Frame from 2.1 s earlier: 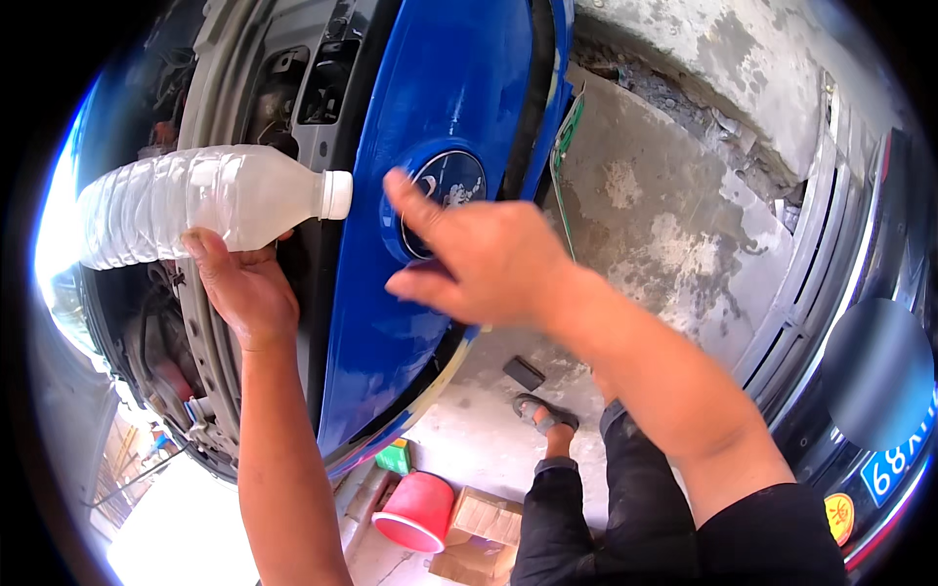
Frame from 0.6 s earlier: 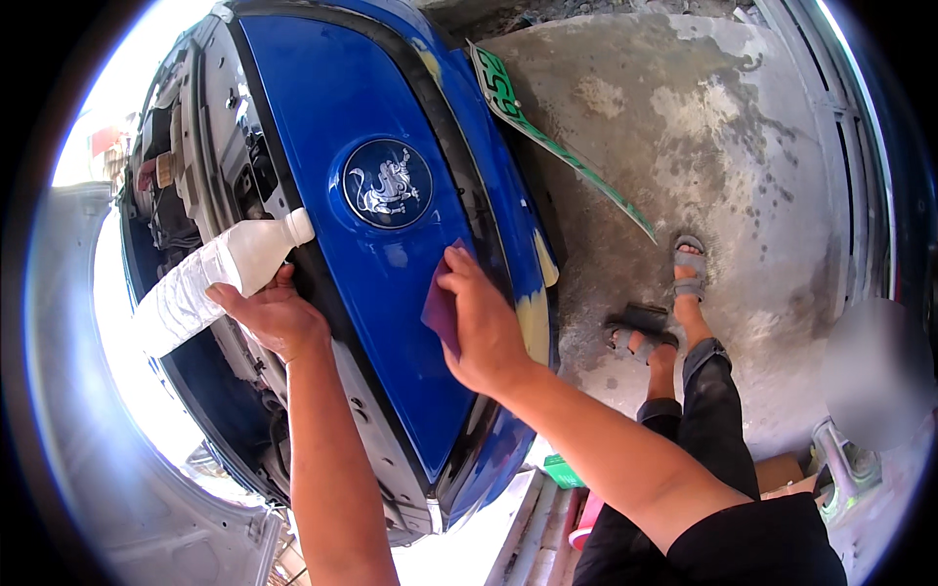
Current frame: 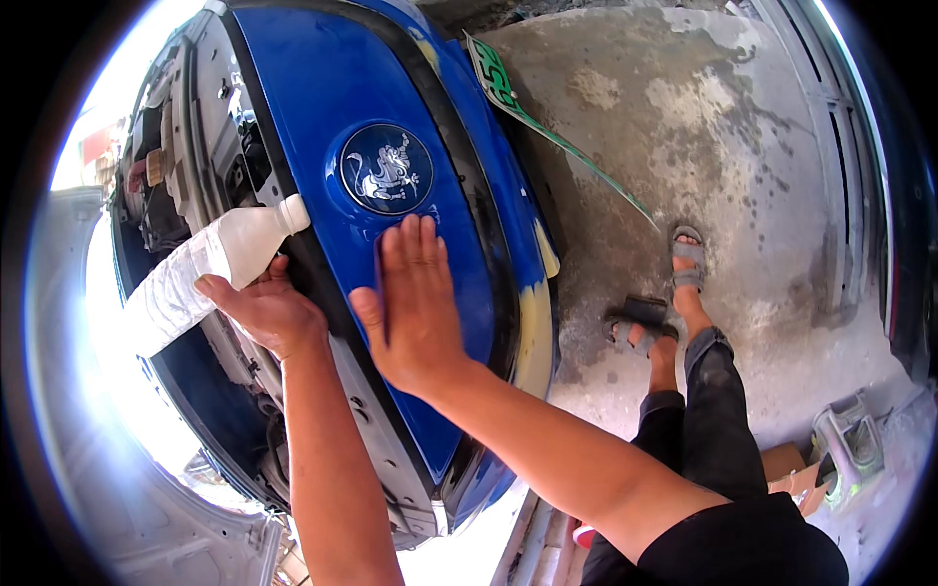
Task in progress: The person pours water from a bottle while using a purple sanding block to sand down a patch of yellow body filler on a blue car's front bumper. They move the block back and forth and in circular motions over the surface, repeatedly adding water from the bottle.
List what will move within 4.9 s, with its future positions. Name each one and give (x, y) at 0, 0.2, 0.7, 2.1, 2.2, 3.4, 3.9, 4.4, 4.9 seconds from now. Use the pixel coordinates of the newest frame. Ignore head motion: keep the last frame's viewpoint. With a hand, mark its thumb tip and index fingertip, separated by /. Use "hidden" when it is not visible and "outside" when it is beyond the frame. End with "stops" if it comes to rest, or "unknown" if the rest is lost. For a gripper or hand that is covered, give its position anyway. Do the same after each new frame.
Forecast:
clear plastic water bottle: (210, 265) (210, 263) (211, 262) (210, 263) (210, 264) (212, 259) (212, 271) (219, 279) (217, 283)
purple sandpaper sheet: (384, 271) (381, 280) (407, 287) (380, 293) (378, 297) (446, 233) (530, 289) (437, 169) (446, 197)
left hand: (197, 286)/(228, 237) (198, 282)/(228, 236) (198, 282)/(230, 235) (196, 284)/(224, 234) (195, 286)/(222, 234) (198, 291)/(215, 242) (202, 294)/(223, 252) (205, 304)/(222, 262) (210, 303)/(219, 274)
right hand: (358, 295)/(400, 229) (384, 316)/(401, 246) (402, 320)/(402, 234) (379, 320)/(391, 230) (377, 320)/(389, 232) (445, 268)/(438, 194) (493, 295)/(485, 254) (414, 162)/(425, 133) (415, 184)/(432, 142)

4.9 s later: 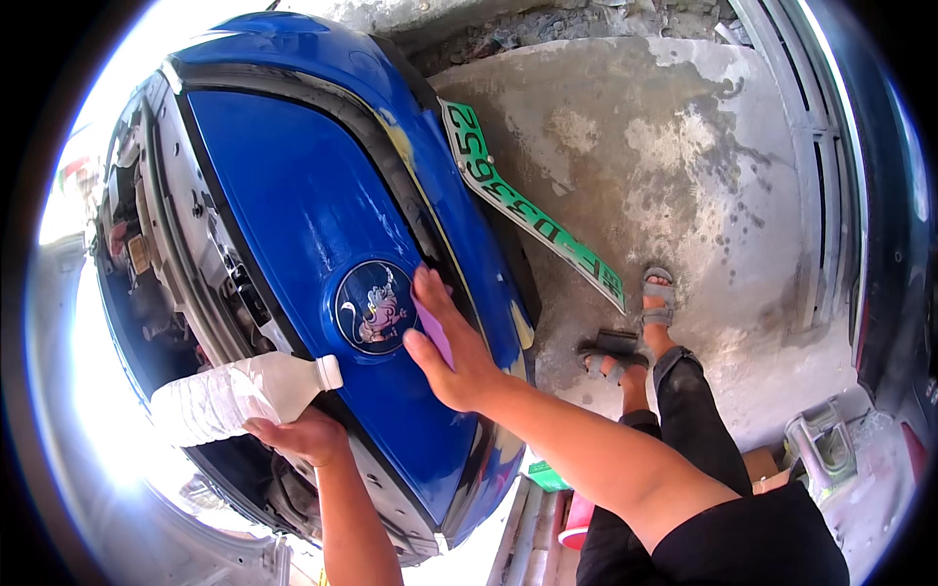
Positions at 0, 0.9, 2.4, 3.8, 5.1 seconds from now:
purple sandpaper sheet: (434, 327) (442, 329) (413, 245) (401, 239) (457, 255)
left hand: (242, 423)/(235, 378) (247, 422)/(240, 379) (257, 429)/(254, 383) (248, 440)/(248, 394) (251, 429)/(244, 387)
right hand: (406, 323)/(416, 259) (418, 339)/(429, 277) (376, 260)/(379, 264) (377, 256)/(401, 250) (433, 264)/(445, 257)

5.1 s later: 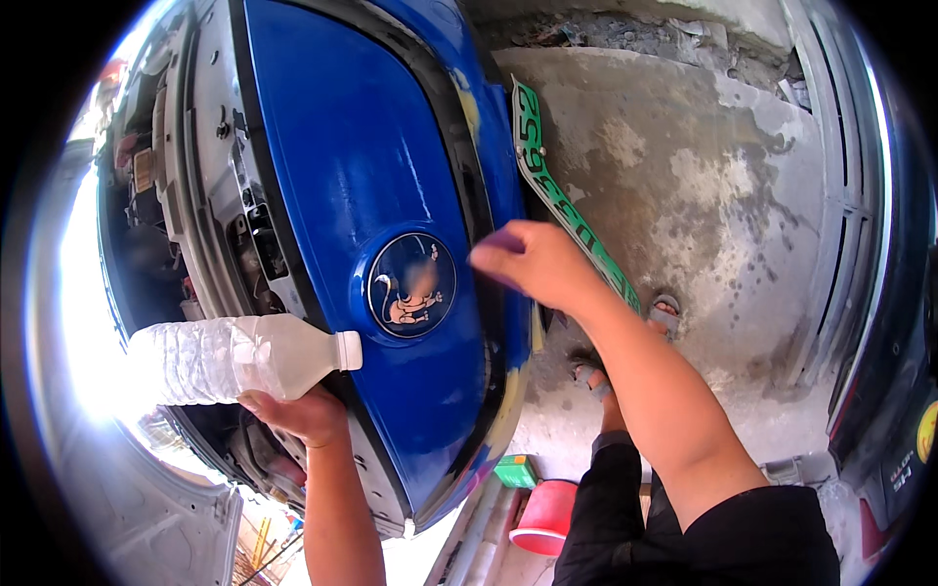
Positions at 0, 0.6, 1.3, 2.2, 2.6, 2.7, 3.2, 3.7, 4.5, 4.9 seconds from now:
clear plastic water bottle: (236, 359) (243, 359) (240, 357) (234, 341) (230, 333) (232, 335) (241, 338) (250, 356) (251, 355) (243, 369)
purple sandpaper sheet: (501, 246) (381, 230) (424, 200) (490, 337) (439, 396) (479, 371) (387, 242) (407, 204) (404, 254) (404, 254)
left hand: (236, 395)/(233, 342) (247, 394)/(241, 340) (237, 392)/(235, 340) (230, 375)/(225, 325) (231, 366)/(236, 310) (234, 367)/(237, 312) (247, 367)/(244, 319) (254, 390)/(250, 341) (254, 392)/(255, 336) (253, 404)/(244, 350)
right hand: (476, 250)/(486, 244) (377, 260)/(398, 220) (409, 226)/(434, 203) (454, 289)/(456, 282) (416, 352)/(414, 342) (457, 338)/(455, 322) (386, 268)/(404, 231) (402, 235)/(420, 205) (398, 276)/(366, 260) (397, 269)/(366, 250)

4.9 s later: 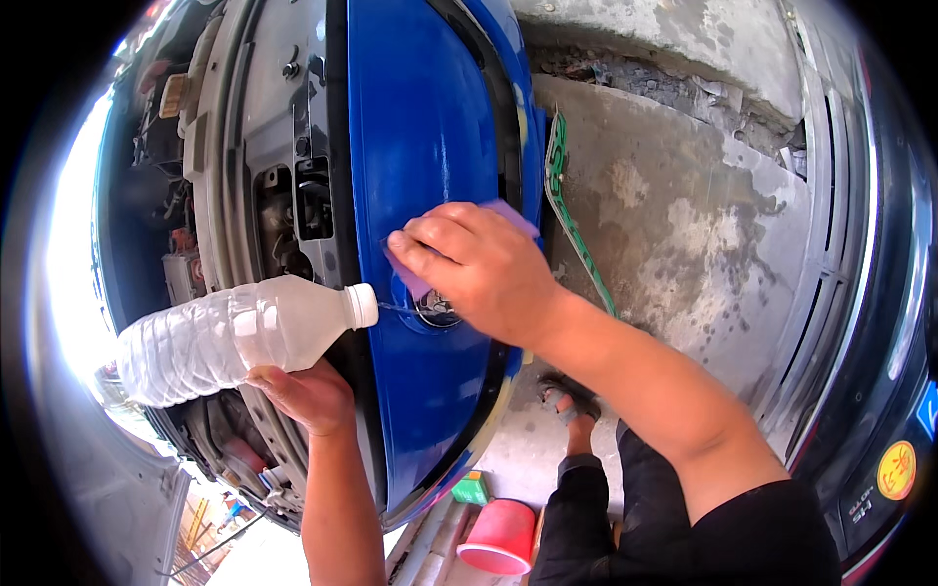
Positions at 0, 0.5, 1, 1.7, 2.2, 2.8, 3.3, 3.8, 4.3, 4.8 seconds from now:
clear plastic water bottle: (240, 335) (249, 350) (252, 331) (246, 315) (230, 310) (253, 381) (253, 374) (263, 373) (265, 372) (280, 357)
purple sandpaper sheet: (447, 246) (452, 222) (477, 241) (476, 330) (476, 387) (423, 402) (439, 341) (448, 362) (420, 441) (457, 373)
left hand: (249, 375)/(242, 315) (282, 366)/(250, 312) (284, 352)/(258, 302) (267, 350)/(262, 294) (252, 332)/(266, 282) (274, 408)/(269, 346) (270, 406)/(265, 340) (276, 406)/(272, 342) (275, 401)/(280, 345) (285, 395)/(290, 329)
right hand: (435, 260)/(410, 234) (457, 235)/(434, 199) (495, 267)/(480, 227) (487, 230)/(463, 211) (490, 372)/(483, 351) (413, 404)/(447, 363) (405, 367)/(463, 311) (426, 387)/(474, 344) (410, 437)/(455, 400) (433, 393)/(476, 366)

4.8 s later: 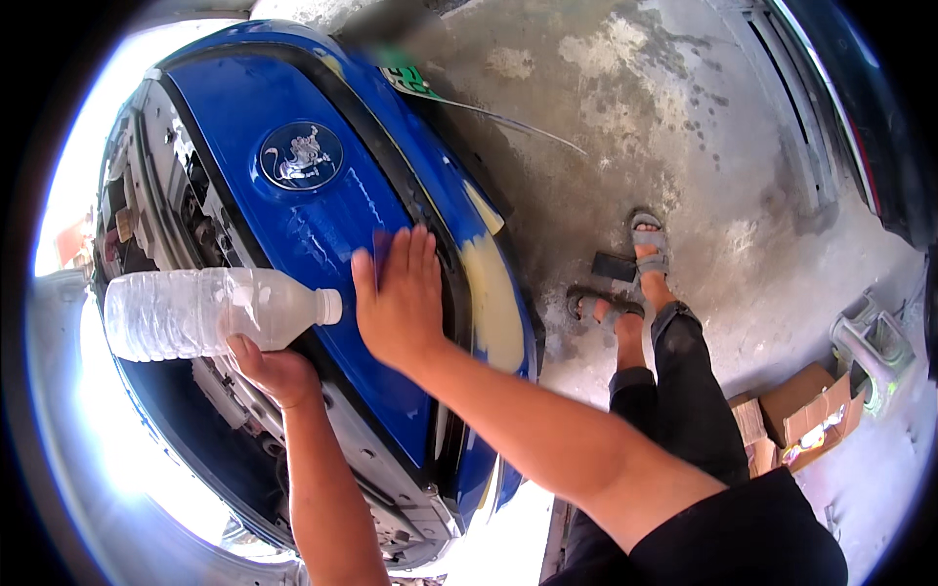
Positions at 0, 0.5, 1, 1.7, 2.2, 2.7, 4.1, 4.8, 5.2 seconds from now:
clear plastic water bottle: (217, 312) (214, 323) (214, 317) (217, 325) (223, 336) (230, 335) (207, 314) (204, 322) (208, 325)
purple sandpaper sheet: (383, 255) (388, 337) (379, 270) (392, 279) (391, 183) (343, 62) (373, 343) (345, 204) (368, 209)
left hand: (222, 336)/(228, 296) (223, 344)/(225, 302) (227, 334)/(222, 297) (226, 349)/(227, 310) (234, 353)/(232, 319) (253, 369)/(240, 323) (227, 322)/(231, 290) (225, 337)/(220, 297) (231, 339)/(218, 306)
right hand: (361, 280)/(410, 246) (367, 343)/(402, 284) (363, 299)/(401, 247) (366, 276)/(391, 231) (372, 190)/(368, 196) (327, 80)/(320, 101) (353, 327)/(382, 260) (353, 245)/(356, 183) (351, 221)/(365, 182)

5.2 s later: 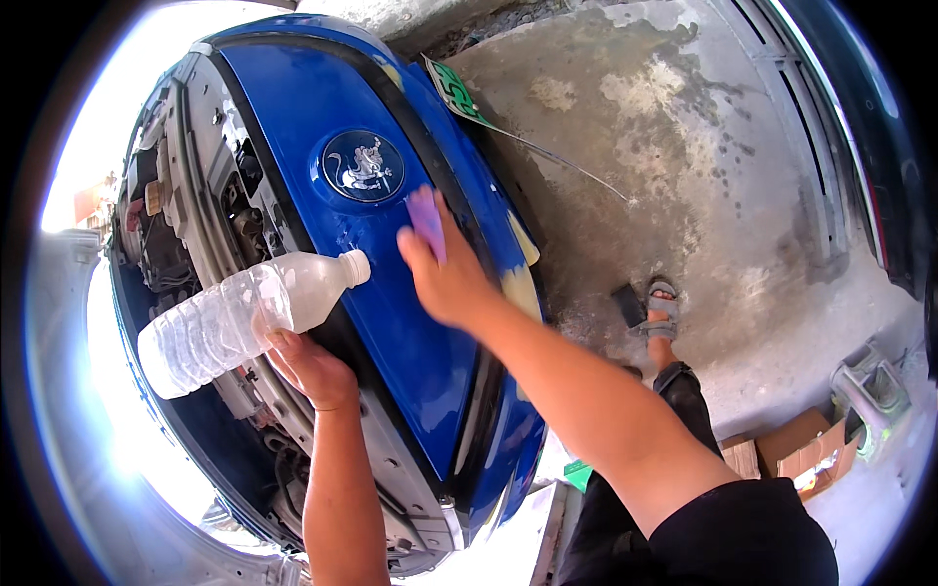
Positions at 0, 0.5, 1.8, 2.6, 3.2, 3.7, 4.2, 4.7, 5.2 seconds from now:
clear plastic water bottle: (246, 314) (246, 313) (291, 429) (292, 425) (289, 417) (290, 413) (291, 410) (291, 413) (385, 539)
purple sandpaper sheet: (427, 224) (424, 404) (431, 470) (421, 426) (446, 372) (468, 340) (500, 489) (476, 412) (449, 450)
left hand: (271, 332)/(257, 295) (262, 337)/(259, 294) (300, 452)/(291, 406) (302, 448)/(300, 405) (299, 439)/(302, 398) (300, 438)/(300, 397) (298, 433)/(301, 390) (307, 438)/(305, 401) (405, 556)/(371, 530)
right hand: (412, 233)/(424, 196) (414, 397)/(414, 330) (417, 463)/(402, 410) (407, 427)/(438, 365) (428, 375)/(460, 333) (441, 348)/(462, 312) (468, 503)/(466, 456) (479, 418)/(482, 397) (452, 444)/(449, 431)

